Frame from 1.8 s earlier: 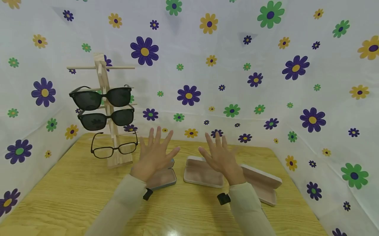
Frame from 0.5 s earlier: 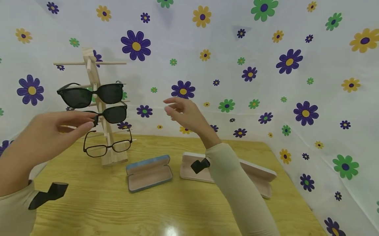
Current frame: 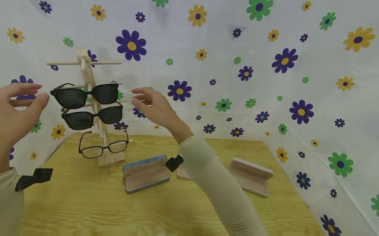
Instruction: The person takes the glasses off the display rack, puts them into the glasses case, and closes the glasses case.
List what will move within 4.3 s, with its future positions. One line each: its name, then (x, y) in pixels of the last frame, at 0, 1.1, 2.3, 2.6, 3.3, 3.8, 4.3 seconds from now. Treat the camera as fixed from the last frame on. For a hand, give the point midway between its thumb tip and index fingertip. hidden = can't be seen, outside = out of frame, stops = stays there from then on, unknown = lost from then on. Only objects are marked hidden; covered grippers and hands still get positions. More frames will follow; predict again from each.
large black sunglasses: (88, 95) (85, 93) (108, 113) (120, 121) (153, 137) (170, 153) (178, 162)
left hand: (48, 90) (54, 84) (76, 99) (89, 108) (132, 128) (152, 142) (162, 149)
right hand: (135, 97) (117, 87) (148, 101) (156, 108) (182, 121) (194, 139) (202, 149)

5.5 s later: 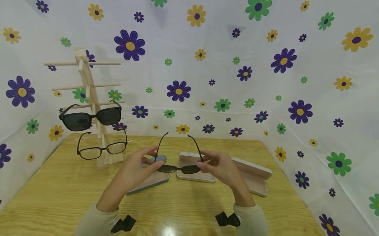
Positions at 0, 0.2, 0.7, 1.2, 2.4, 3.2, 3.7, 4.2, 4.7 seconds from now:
left hand: (163, 153) (163, 153) (163, 154) (164, 155) (162, 156) (162, 156) (165, 159) (166, 162) (165, 164)
right hand: (200, 156) (200, 156) (200, 157) (199, 157) (196, 164) stops

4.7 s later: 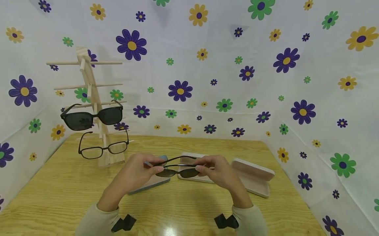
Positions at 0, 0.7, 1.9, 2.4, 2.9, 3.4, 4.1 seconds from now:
large black sunglasses: (178, 172) (175, 172) (164, 177) (161, 177) (155, 176) (151, 176) (147, 176)
left hand: (167, 164) (163, 166) (153, 173) (150, 175) (145, 175) (140, 175) (135, 175)
right hand: (196, 165) (194, 164) (183, 166) (181, 165) (175, 164) (171, 164) (166, 164)

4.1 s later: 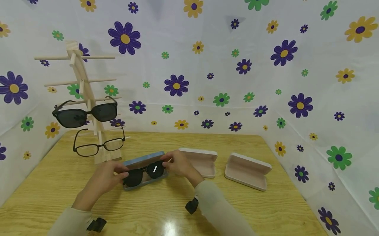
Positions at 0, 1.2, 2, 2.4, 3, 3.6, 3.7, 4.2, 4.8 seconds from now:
left hand: (132, 172) (129, 172) (124, 167) (125, 158) (128, 159) (129, 163) (129, 164) (130, 166) (130, 169)
right hand: (163, 161) (164, 163) (166, 158) (164, 153) (163, 153) (163, 159) (163, 159) (163, 161) (164, 164)

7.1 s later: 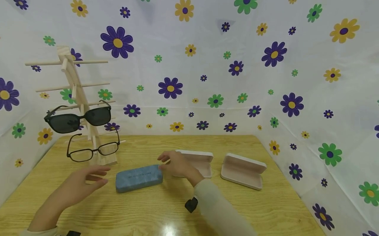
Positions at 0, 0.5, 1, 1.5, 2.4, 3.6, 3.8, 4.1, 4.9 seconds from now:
slim black sunglasses: (82, 119) (82, 119) (82, 119) (82, 119) (82, 116) (106, 132) (111, 134) (122, 140) (146, 155)
left hand: (114, 173) (79, 162) (51, 134) (54, 116) (58, 110) (76, 126) (82, 129) (96, 135) (125, 144)
right hand: (160, 162) (154, 149) (144, 138) (127, 123) (113, 106) (136, 118) (140, 121) (149, 126) (167, 142)

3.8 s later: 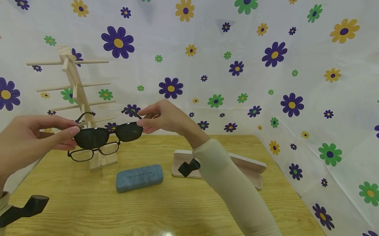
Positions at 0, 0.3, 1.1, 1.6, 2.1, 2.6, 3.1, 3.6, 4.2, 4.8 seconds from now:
slim black sunglasses: (112, 134) (122, 140) (146, 155) (156, 163) (164, 167) (168, 170) (171, 172) (171, 174) (169, 174) (168, 175)
left hand: (83, 129) (97, 135) (126, 144) (138, 151) (146, 156) (151, 158) (154, 160) (154, 162) stops
right hand: (141, 121) (149, 126) (168, 142) (177, 150) (184, 155) (188, 158) (189, 161) (188, 162) (186, 162) (184, 167)

